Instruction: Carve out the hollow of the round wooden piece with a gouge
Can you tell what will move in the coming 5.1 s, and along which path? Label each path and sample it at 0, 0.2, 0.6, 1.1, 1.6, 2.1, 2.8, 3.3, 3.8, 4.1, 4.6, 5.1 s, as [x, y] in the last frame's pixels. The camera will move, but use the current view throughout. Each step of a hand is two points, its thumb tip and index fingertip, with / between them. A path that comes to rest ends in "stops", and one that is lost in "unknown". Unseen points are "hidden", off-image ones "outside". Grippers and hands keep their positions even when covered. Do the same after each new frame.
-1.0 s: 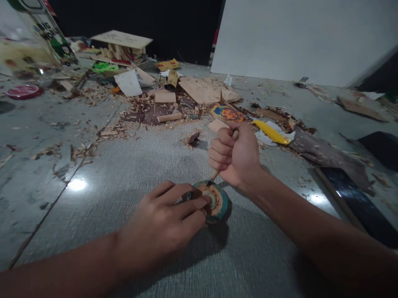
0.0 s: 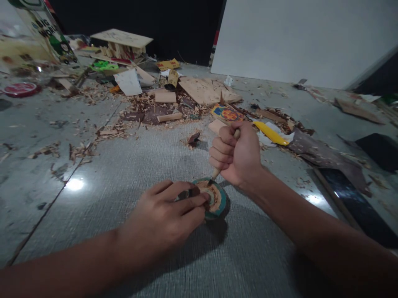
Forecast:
wooden-handled gouge: [223, 156] [221, 158] [227, 157] [229, 160] [216, 158] [213, 159] [223, 157] [224, 158] [219, 156] [218, 159] [216, 160] [210, 158]
left hand: [203, 210]/[203, 212] [202, 210]/[203, 213] [202, 209]/[202, 212] [201, 212]/[203, 210] [206, 216]/[198, 216] [204, 214]/[201, 214] [209, 218]/[209, 213] [203, 208]/[204, 207] [202, 206]/[206, 204] [200, 207]/[206, 206] [207, 214]/[202, 213] [205, 212]/[206, 212]
right hand: [226, 124]/[239, 144] [224, 131]/[238, 144] [231, 128]/[245, 143] [235, 121]/[251, 146] [213, 120]/[232, 144] [211, 133]/[225, 141] [223, 119]/[239, 141] [230, 118]/[244, 145] [222, 126]/[233, 140] [223, 133]/[235, 143] [215, 117]/[233, 144] [203, 125]/[218, 137]

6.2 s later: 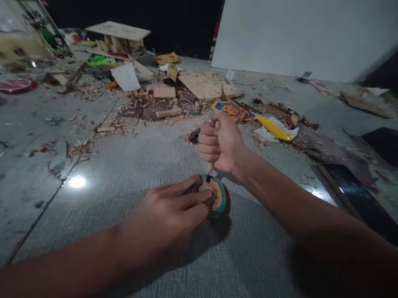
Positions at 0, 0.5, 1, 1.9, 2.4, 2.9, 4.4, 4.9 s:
round wooden piece with teal rim: [208, 195] [208, 198] [208, 197] [209, 197] [210, 198] [210, 200] [208, 185] [210, 201]
wooden-handled gouge: [212, 155] [217, 154] [216, 155] [220, 155] [224, 159] [229, 159] hidden [254, 171]
left hand: [204, 212]/[208, 213] [203, 214]/[214, 213] [204, 214]/[210, 213] [201, 213]/[206, 216] [207, 218]/[211, 216] [208, 220]/[214, 217] [204, 230]/[197, 243] [205, 226]/[204, 230]
right hand: [205, 119]/[220, 132] [215, 123]/[230, 133] [212, 118]/[229, 136] [222, 121]/[236, 137] [225, 121]/[242, 141] [234, 125]/[247, 141] [189, 263]/[216, 274] [277, 141]/[292, 182]

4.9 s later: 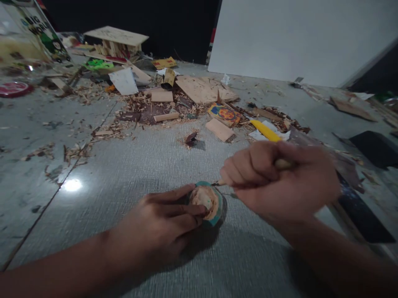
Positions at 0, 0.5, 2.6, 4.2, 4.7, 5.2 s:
wooden-handled gouge: [244, 175] [228, 183] hidden hidden hidden hidden
black smartphone: [359, 211] [359, 211] hidden [365, 195] [375, 218] [372, 216]
left hand: [201, 227]/[200, 231] [201, 225]/[207, 228] [204, 223]/[205, 226] [201, 222]/[209, 223] [199, 214]/[208, 209] [194, 200]/[192, 206]
right hand: [263, 148]/[278, 184] [239, 152]/[253, 185] unknown

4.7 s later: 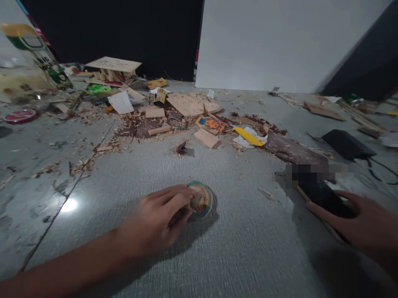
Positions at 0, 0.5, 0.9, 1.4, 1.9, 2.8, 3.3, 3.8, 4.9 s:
round wooden piece with teal rim: [198, 199] [198, 200] [192, 189] [154, 121] [147, 136] [184, 178] [185, 179] [184, 177] [195, 188]
wooden-handled gouge: hidden hidden hidden hidden hidden [223, 152] [219, 165] [215, 169] [216, 178]
black smartphone: [323, 199] [316, 197] stops
left hand: [188, 210]/[195, 204] [184, 198]/[182, 203] [181, 180]/[178, 167] [159, 119]/[171, 117] [153, 120]/[166, 123] [183, 156]/[203, 166] [182, 157]/[202, 169] [182, 156]/[201, 168] [194, 164]/[211, 188]

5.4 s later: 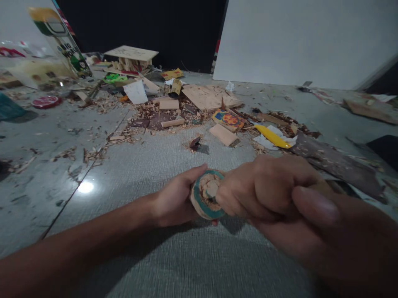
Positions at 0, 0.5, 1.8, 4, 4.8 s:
round wooden piece with teal rim: [210, 193] [207, 194] [201, 193] hidden [203, 197]
wooden-handled gouge: [246, 197] [236, 196] [219, 193] hidden [249, 196]
left hand: [209, 166]/[227, 198] [210, 172]/[226, 196] [206, 175]/[214, 188] unknown

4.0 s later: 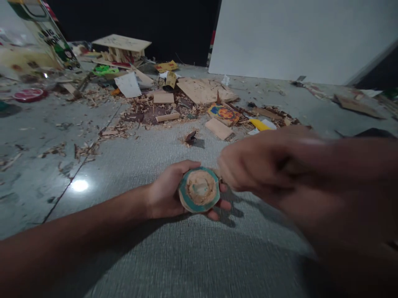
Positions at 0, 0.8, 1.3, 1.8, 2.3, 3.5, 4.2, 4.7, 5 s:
wooden-handled gouge: hidden [241, 183] [240, 181] [242, 177] [243, 172] [234, 179] [232, 161] [239, 166] [238, 168]

